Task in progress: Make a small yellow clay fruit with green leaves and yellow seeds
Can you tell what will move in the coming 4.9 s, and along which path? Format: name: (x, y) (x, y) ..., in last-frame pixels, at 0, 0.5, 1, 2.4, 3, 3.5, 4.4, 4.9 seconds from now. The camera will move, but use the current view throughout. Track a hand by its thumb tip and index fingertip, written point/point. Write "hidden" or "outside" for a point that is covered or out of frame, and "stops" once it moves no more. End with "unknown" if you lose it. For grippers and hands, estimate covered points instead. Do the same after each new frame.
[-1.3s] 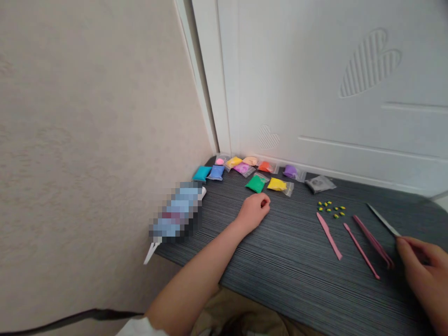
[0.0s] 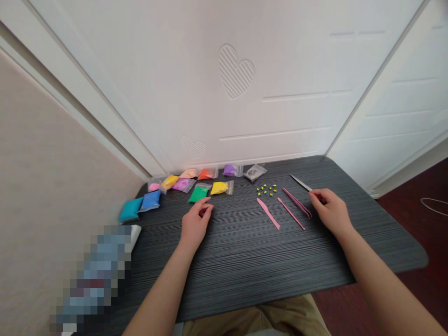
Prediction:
left hand: (212, 208)/(210, 199) (207, 207)/(207, 198) (205, 208)/(206, 198) (206, 207)/(198, 192) (206, 208)/(206, 197) (192, 208)/(194, 204) (192, 209)/(194, 209) (194, 210)/(197, 211)

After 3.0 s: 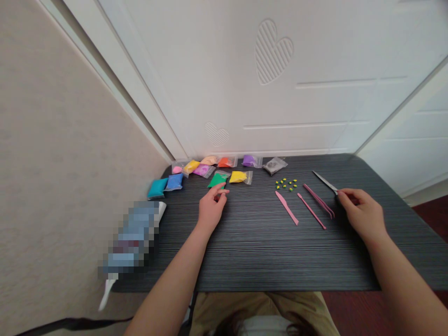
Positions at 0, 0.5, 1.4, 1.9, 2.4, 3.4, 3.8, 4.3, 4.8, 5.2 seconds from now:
left hand: (225, 194)/(225, 184) (212, 192)/(213, 189) (211, 193)/(213, 194) (213, 195)/(215, 196) (215, 196)/(216, 197) (206, 192)/(208, 188) (208, 196)/(211, 188) (242, 184)/(244, 169) (244, 182)/(247, 178) (251, 188)/(251, 182)
right hand: (339, 195)/(338, 193) (340, 194)/(339, 193) (340, 195)/(340, 194) (341, 195)/(341, 193) (341, 195)/(341, 193) (341, 195)/(341, 193) (341, 195)/(340, 193) (340, 194)/(339, 193) (331, 192)/(330, 190) (280, 172)/(276, 172)

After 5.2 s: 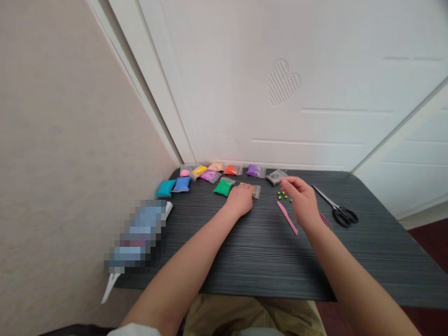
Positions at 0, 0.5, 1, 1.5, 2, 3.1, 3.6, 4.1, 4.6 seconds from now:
zip bag of bright yellow clay: (250, 189) (260, 194) (258, 192) (251, 184) (250, 185) (256, 185) (258, 186) (254, 185) (254, 186)
right hand: (284, 183)/(280, 183) (274, 184)/(272, 182) (265, 188)/(263, 186) (265, 191)/(264, 191) (260, 195)/(259, 196) (261, 194)/(258, 196) (265, 190)/(262, 190) (263, 191)/(261, 193) (260, 194)/(259, 196)

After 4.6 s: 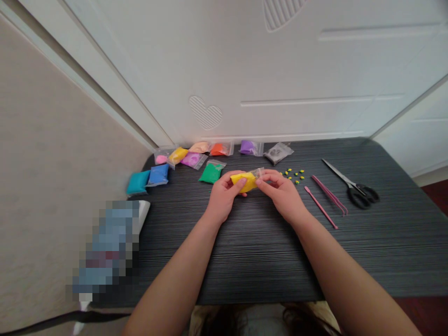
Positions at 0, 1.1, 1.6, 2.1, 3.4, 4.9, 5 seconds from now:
left hand: (246, 181)/(246, 174) (243, 178)/(248, 172) (244, 179)/(249, 173) (245, 179)/(250, 174) (237, 173)/(241, 175) (247, 180)/(251, 182) (248, 180)/(251, 182)
right hand: (257, 182)/(256, 184) (256, 186)/(253, 185) (256, 186)/(253, 189) (259, 184)/(256, 187) (259, 185)/(258, 186) (264, 179)/(262, 176) (264, 178)/(264, 176)

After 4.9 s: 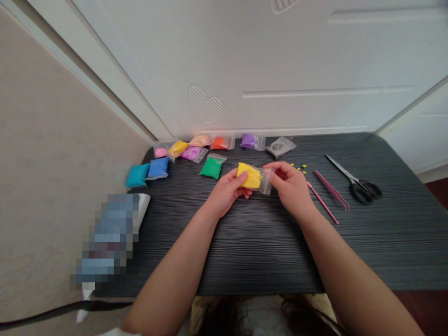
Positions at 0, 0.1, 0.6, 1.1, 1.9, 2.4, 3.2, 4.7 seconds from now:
zip bag of bright yellow clay: (253, 177) (253, 177) (244, 169) (243, 169) (246, 176) (245, 178) (247, 177) (255, 192)
left hand: (249, 173)/(252, 176) (249, 174)/(253, 176) (240, 167)/(243, 169) (239, 167)/(238, 160) (254, 184)/(247, 171) (252, 187)/(252, 174) (258, 187)/(250, 174) (263, 201)/(261, 197)
right hand: (266, 173)/(264, 170) (266, 172)/(265, 170) (268, 169)/(267, 167) (258, 181)/(258, 177) (260, 182)/(258, 182) (258, 187)/(256, 188) (264, 179)/(259, 180) (267, 177)/(261, 170)

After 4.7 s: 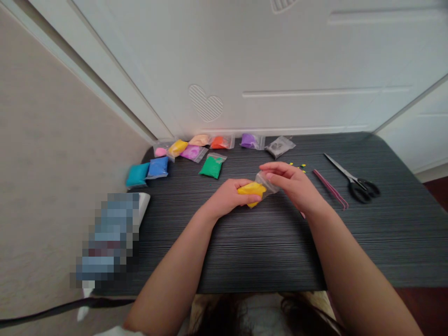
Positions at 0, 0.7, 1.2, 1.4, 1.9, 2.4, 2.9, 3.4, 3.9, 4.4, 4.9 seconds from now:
zip bag of bright yellow clay: (255, 190) (256, 193) (254, 190) (254, 188) (256, 181) (255, 185) (255, 184) (250, 179) stops
left hand: (262, 199)/(260, 196) (262, 202)/(258, 204) (261, 199)/(259, 198) (260, 200)/(259, 198) (249, 179)/(260, 181) (258, 199)/(258, 174) (259, 198)/(258, 176) (253, 190)/(251, 170) (250, 190)/(251, 172) (252, 194)/(253, 176) (253, 193)/(254, 176)
right hand: (267, 176)/(261, 169) (264, 180)/(261, 181) (266, 183)/(261, 184) (264, 182)/(260, 182) (267, 178)/(262, 174) (267, 179)/(264, 175) (266, 176)/(264, 174) (268, 174)/(267, 172) (263, 179)/(259, 176) (261, 185)/(254, 181) (261, 185)/(257, 184)

